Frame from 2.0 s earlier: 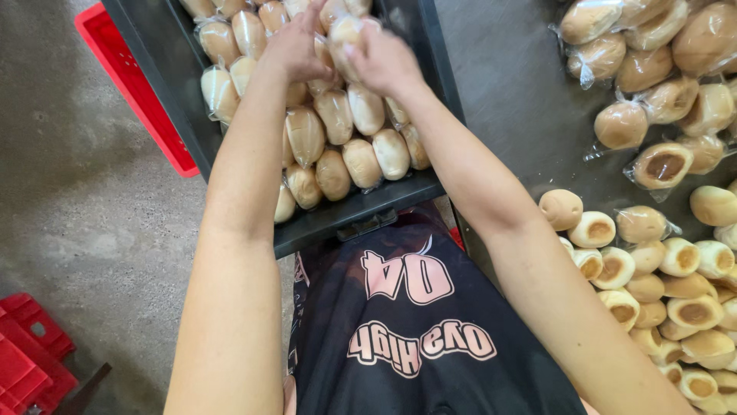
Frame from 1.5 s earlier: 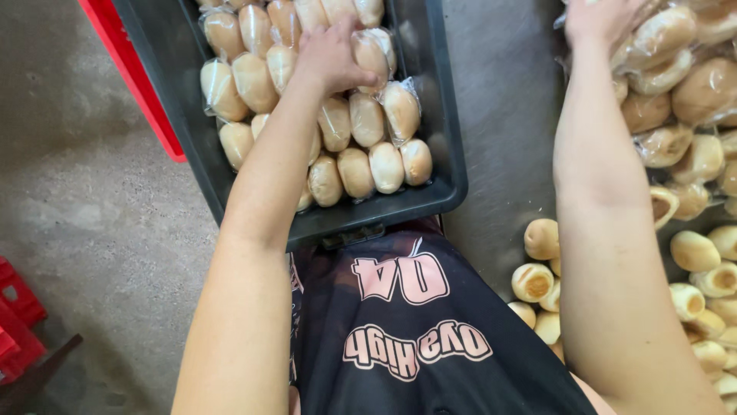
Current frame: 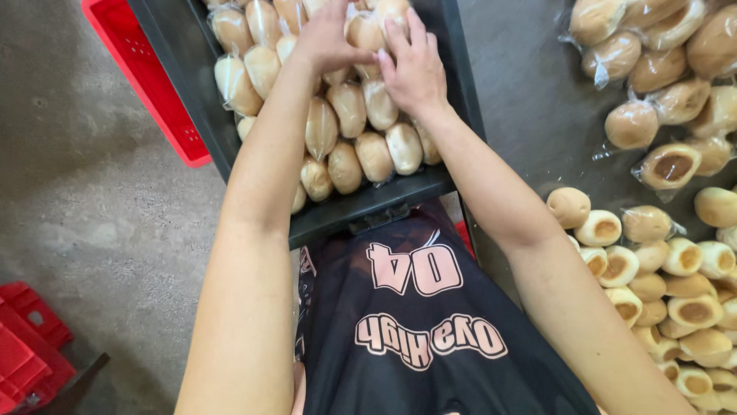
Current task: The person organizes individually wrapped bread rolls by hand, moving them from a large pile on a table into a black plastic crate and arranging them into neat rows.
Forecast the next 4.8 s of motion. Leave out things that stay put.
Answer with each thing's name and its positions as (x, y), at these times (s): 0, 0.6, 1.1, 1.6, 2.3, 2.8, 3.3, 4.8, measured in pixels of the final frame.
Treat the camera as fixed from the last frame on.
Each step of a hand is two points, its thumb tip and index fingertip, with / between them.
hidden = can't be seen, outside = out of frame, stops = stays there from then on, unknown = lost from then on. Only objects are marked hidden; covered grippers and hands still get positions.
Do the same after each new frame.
wrapped golden bread roll: (364, 37) (382, 56) stops
wrapped golden bread roll: (394, 17) (412, 43) stops
wrapped pale bread roll: hidden hidden hidden outside (558, 165) (540, 256) (488, 248) (505, 165)
wrapped pale bread roll: hidden hidden hidden hidden hidden hidden (538, 162) (553, 189)
left hand: (373, 58)/outside (348, 48)/(332, 23) (226, 281)/(217, 283) (228, 298)/(219, 300) (359, 51)/(358, 28) (538, 257)/(549, 236) (501, 261)/(509, 235) (520, 174)/(531, 152)

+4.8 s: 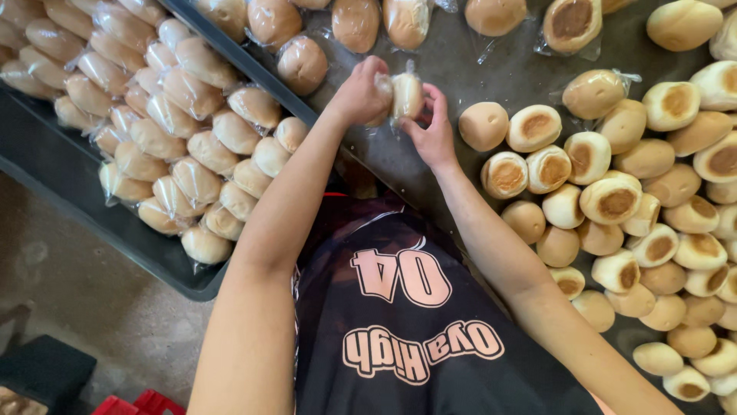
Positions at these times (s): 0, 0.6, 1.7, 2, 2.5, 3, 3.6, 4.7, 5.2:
wrapped pale bread roll: (378, 98) (377, 109) (148, 151) (93, 161) stops
wrapped pale bread roll: (407, 97) (418, 99) (45, 116) (103, 136) (108, 141) (113, 145) stops
wrapped toasted bread roll: (405, 17) outside (113, 80) (151, 99) (132, 113) (136, 120) stops
wrapped golden bread roll: hidden hidden hidden hidden (246, 31) (246, 31) (318, 48) (277, 50) (277, 46)
wrapped golden bread roll: hidden hidden (341, 25) (341, 25) (341, 25) (341, 25) (341, 25) (318, 39) (319, 39)
wrapped toasted bread roll: hidden hidden hidden hidden hidden hidden (388, 48) (360, 47) (403, 62)
left hand: (385, 100)/(384, 70) (428, 122)/(406, 81) (60, 124)/(32, 117) (99, 170)/(72, 117) (109, 150)/(78, 97) (116, 64)/(93, 40) (318, 56)/(301, 3) (341, 65)/(308, 16) (334, 57)/(302, 22)
right hand: (401, 122)/(424, 91) (422, 20)/outside (99, 103)/(96, 84) (133, 113)/(113, 88) (119, 134)/(103, 112) outside (388, 40)/(391, 19) (350, 61)/(352, 38) (407, 52)/(411, 42)

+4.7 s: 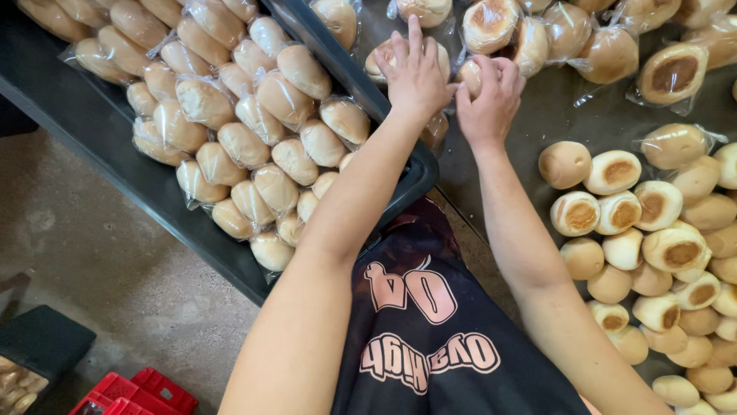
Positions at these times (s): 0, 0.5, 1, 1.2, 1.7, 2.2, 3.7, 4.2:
wrapped golden bread roll: (388, 63) (390, 61) (222, 79) (221, 80) (217, 82) (214, 83) (220, 85) (220, 85)
wrapped golden bread roll: (433, 61) (435, 61) (239, 48) (216, 42) (223, 63) (239, 59) stops
wrapped toasted bread roll: (476, 77) (521, 101) (333, 26) (224, 29) (247, 32) (267, 34) stops
wrapped pale bread roll: (334, 20) (334, 20) (334, 20) (334, 20) (334, 20) (342, 14) hidden (387, 59)
wrapped golden bread roll: (433, 128) (433, 128) (433, 128) (433, 128) (433, 128) (433, 128) (421, 126) (430, 65)
left hand: (450, 90)/(430, 37) (449, 82)/(420, 41) (249, 35)/(223, 28) (240, 53)/(205, 50) (237, 92)/(204, 60) (250, 102)/(195, 70) (397, 86)/(415, 60) (440, 103)/(426, 53)
right hand: (462, 89)/(473, 68) (541, 96)/(533, 83) (334, 34)/outside (217, 47)/(204, 26) (216, 65)/(206, 38) (344, 20)/(324, 2) (426, 150)/(432, 109) (467, 82)/(481, 67)

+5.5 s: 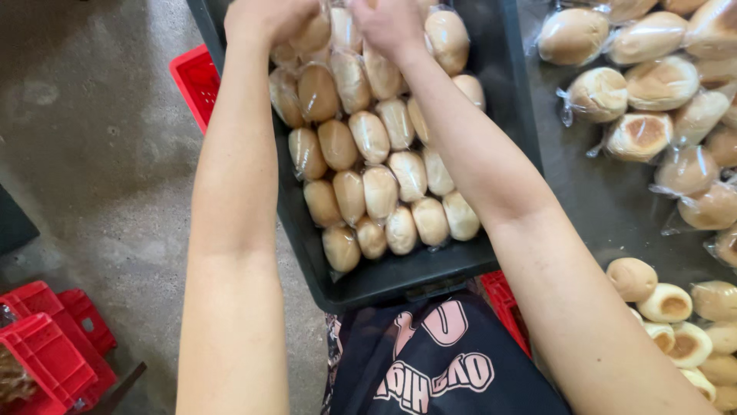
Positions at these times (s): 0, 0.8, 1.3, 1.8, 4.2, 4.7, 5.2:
wrapped pale bread roll: (282, 48) (299, 86) (308, 107) (308, 107) hidden hidden hidden
wrapped golden bread roll: (311, 31) (327, 74) (337, 102) (337, 102) hidden hidden hidden
wrapped toasted bread roll: (346, 29) (331, 12) (364, 89) (364, 89) hidden hidden hidden
wrapped pale bread roll: (599, 95) (599, 95) (606, 110) hidden hidden hidden (304, 71)
wrapped toasted bread roll: (639, 136) (639, 136) (660, 144) (641, 136) (371, 17) (368, 13) (380, 51)
wrapped golden bread roll: (572, 37) (572, 37) (572, 37) (572, 37) hidden (399, 3) (409, 32)
wrapped golden bread roll: hidden hidden hidden hidden (577, 42) (577, 42) (585, 136)
wrapped toasted bread roll: hidden hidden hidden hidden outside outside (596, 100)
left hand: (307, 10)/(293, 9) (311, 5)/outside (496, 41)/(490, 23) (567, 150)/(590, 120) outside (372, 25)/(353, 2) (448, 72)/(434, 41)
right hand: (344, 7)/(355, 2) (329, 34)/outside (587, 111)/(634, 87) (638, 134)/(670, 140) unknown

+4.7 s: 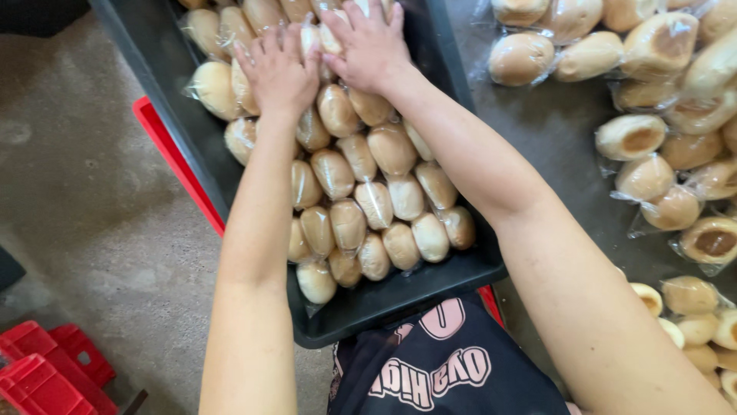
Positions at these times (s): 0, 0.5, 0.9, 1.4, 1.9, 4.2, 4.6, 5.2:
wrapped toasted bread roll: (309, 40) (319, 83) hidden hidden hidden hidden hidden hidden
wrapped golden bread roll: (335, 32) (348, 62) hidden hidden hidden hidden hidden hidden
wrapped golden bread roll: (521, 58) (537, 149) (548, 212) (578, 189) (584, 154) hidden (164, 35) (188, 40)
wrapped toasted bread roll: (519, 8) (547, 110) (561, 166) (581, 212) (569, 183) hidden (195, 4) outside
wrapped toasted bread roll: hidden hidden (659, 155) (659, 155) (659, 155) (247, 6) (252, 2) (252, 2)
wrapped pale bread roll: hidden hidden hidden hidden hidden hidden (517, 0) (499, 68)
left hand: (317, 49)/(295, 26) (393, 99)/(375, 69) (554, 179)/(558, 158) (557, 212)/(577, 172) (555, 209)/(592, 170) outside outside (503, 54)/(504, 29)

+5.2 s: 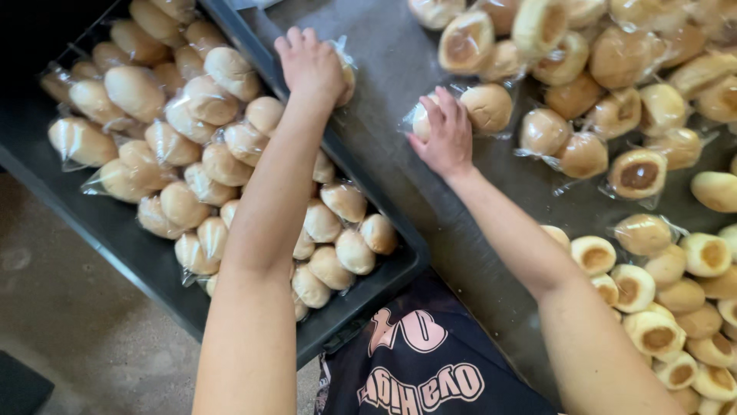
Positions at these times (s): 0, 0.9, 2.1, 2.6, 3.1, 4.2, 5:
wrapped pale bread roll: (341, 78) (386, 124) (391, 106) hidden hidden (100, 129) hidden
wrapped pale bread roll: (427, 120) (422, 135) (418, 115) (283, 83) (147, 52) (115, 105) (130, 69)
wrapped toasted bread roll: (465, 43) (465, 43) (507, 141) (142, 86) (70, 21) (50, 79) (79, 38)
left hand: (339, 65)/(326, 44) (419, 164)/(418, 120) (429, 120)/(405, 90) unknown
right hand: (409, 138)/(420, 104) (425, 151)/(434, 136) (517, 136)/(519, 115) (377, 87)/(390, 41) (138, 29)/(138, 15) (107, 73)/(128, 42) (130, 77)/(128, 45)

